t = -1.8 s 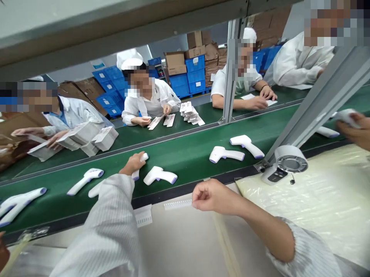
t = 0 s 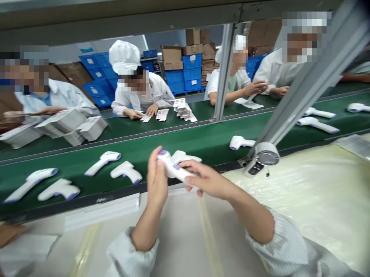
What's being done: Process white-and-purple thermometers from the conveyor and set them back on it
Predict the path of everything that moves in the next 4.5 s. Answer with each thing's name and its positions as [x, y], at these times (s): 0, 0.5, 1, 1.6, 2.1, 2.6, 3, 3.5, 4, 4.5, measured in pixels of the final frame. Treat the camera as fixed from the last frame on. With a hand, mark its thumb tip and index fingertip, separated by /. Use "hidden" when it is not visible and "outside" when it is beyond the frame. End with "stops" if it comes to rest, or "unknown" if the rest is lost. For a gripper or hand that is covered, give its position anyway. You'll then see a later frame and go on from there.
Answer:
white-and-purple thermometer: [178, 171] [213, 143] [223, 143] [223, 143] [223, 143] [223, 143] hidden hidden hidden hidden
white-and-purple thermometer: [103, 162] [121, 155] [125, 157] [191, 201] [189, 203] [184, 204] [166, 183] [206, 144] [243, 139] [243, 139]
white-and-purple thermometer: [32, 182] [32, 182] [32, 182] [32, 182] [32, 182] [32, 182] [32, 182] [98, 173] [124, 169] [192, 200]
left hand: [167, 159]/[166, 149] [134, 148]/[131, 146] [127, 151]/[121, 143] [187, 177]/[180, 163] [185, 179]/[179, 164] [181, 173]/[181, 165] [159, 168]/[155, 154] unknown
right hand: [186, 172]/[181, 164] [211, 162]/[206, 157] [191, 190]/[188, 194] [182, 175]/[186, 177] [182, 173]/[186, 178] [182, 176]/[185, 177] [178, 182]/[175, 173] [212, 156]/[209, 149] [191, 189]/[188, 195] [184, 172]/[187, 174]

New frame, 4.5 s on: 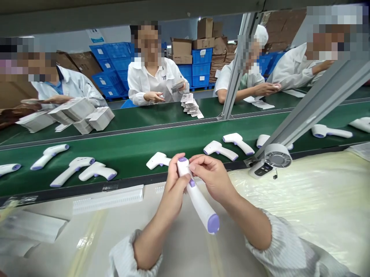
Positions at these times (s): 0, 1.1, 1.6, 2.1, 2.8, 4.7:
white-and-purple thermometer: [197, 195] [193, 190] [209, 143] [220, 145] [220, 145] hidden
white-and-purple thermometer: [72, 170] [72, 170] [111, 161] [130, 169] [193, 198] [245, 139]
left hand: [189, 175]/[183, 156] [178, 166]/[177, 155] [133, 147]/[131, 145] unknown
right hand: [188, 167]/[191, 169] [189, 163]/[193, 162] [217, 153]/[211, 145] [189, 182]/[186, 185] [186, 170]/[188, 172] [186, 183]/[185, 184]

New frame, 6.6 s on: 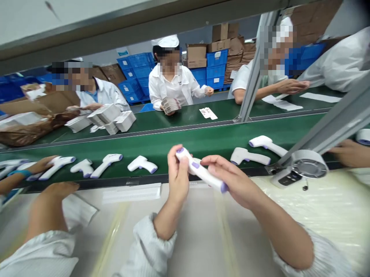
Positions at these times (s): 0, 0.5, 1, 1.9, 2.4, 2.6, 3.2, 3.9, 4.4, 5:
white-and-purple thermometer: [199, 169] [213, 148] [257, 146] [257, 146] [257, 146] [257, 146] [257, 146] [257, 146] hidden hidden
white-and-purple thermometer: [106, 164] [129, 162] [143, 161] [189, 184] [215, 190] [215, 189] [215, 190] [173, 156] [217, 152] [217, 152]
white-and-purple thermometer: [58, 166] [58, 166] [58, 166] [58, 166] [58, 166] [58, 166] [58, 166] [58, 166] [118, 158] [205, 184]
right hand: [205, 167]/[201, 163] [220, 162]/[214, 156] [201, 185]/[199, 191] [199, 172]/[198, 174] [203, 169]/[204, 170] [203, 169]/[204, 170] [204, 165]/[210, 163] [188, 165]/[182, 162] [197, 184]/[196, 189] [200, 165]/[202, 168]

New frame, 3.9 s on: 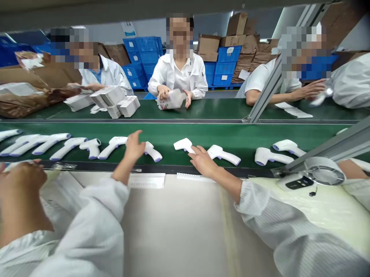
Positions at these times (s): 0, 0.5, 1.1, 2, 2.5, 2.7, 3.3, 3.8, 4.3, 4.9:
white-and-purple thermometer: [186, 146] [240, 147] [240, 147] [240, 147] [240, 147] [240, 147] [240, 147] [240, 147] [240, 147] hidden
white-and-purple thermometer: [113, 146] [126, 143] [254, 177] [244, 181] [175, 149] [165, 148] [286, 147] stops
white-and-purple thermometer: [68, 147] [68, 147] [68, 147] [68, 147] [68, 147] [68, 147] [126, 137] [223, 179] [228, 180] [223, 183]
left hand: [150, 140]/[146, 133] [138, 131]/[129, 126] [214, 167]/[207, 149] [214, 159]/[209, 151] [164, 142]/[160, 137] [143, 138]/[141, 133] [132, 129]/[125, 119] [213, 163]/[201, 150] [211, 162]/[204, 150] [207, 158]/[204, 152]
right hand: [195, 158]/[188, 155] [203, 178]/[202, 183] [218, 159]/[219, 162] [215, 156]/[220, 159] [183, 160]/[176, 149] [174, 155]/[169, 148] [200, 178]/[198, 181] [211, 159]/[211, 161] [212, 158]/[213, 160] [211, 158]/[217, 160]

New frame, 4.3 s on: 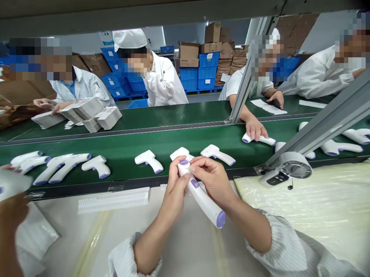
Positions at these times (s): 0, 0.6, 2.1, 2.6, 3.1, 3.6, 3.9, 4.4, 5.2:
white-and-purple thermometer: [201, 193] [198, 196] [238, 151] stops
white-and-purple thermometer: [69, 167] [69, 167] [110, 152] [179, 192] [198, 193] [198, 193] [193, 199] [160, 156] [173, 157]
white-and-purple thermometer: hidden hidden [68, 166] [68, 166] [68, 166] [68, 166] [68, 166] [68, 166] [136, 170]
left hand: [189, 172]/[184, 160] [185, 168]/[184, 161] [113, 146]/[107, 130] [177, 168]/[169, 157] [187, 172]/[180, 158] [182, 167]/[181, 160] [179, 171]/[179, 163] [132, 144]/[131, 138] [137, 151]/[126, 138]
right hand: [190, 168]/[191, 170] [188, 169]/[195, 169] [183, 186]/[181, 188] [183, 168]/[183, 170] [187, 167]/[187, 168] [185, 167]/[187, 169] [185, 167]/[193, 166] [165, 163]/[163, 159] [182, 189]/[179, 195]

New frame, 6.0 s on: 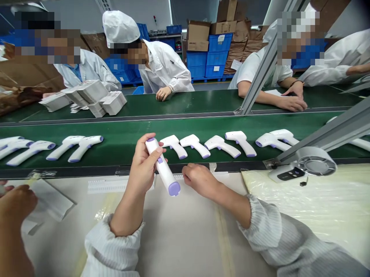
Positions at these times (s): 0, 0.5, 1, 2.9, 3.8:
white-and-purple thermometer: [162, 166] [194, 184] [199, 187] [193, 143] [193, 143]
white-and-purple thermometer: [85, 147] [85, 147] [85, 147] hidden [207, 182]
left hand: [164, 147]/[153, 136] [185, 164]/[178, 148] [189, 163]/[184, 150] unknown
right hand: [188, 176]/[185, 180] [190, 158]/[192, 160] [189, 160]/[190, 162] [187, 171]/[184, 174] [192, 155]/[195, 157]

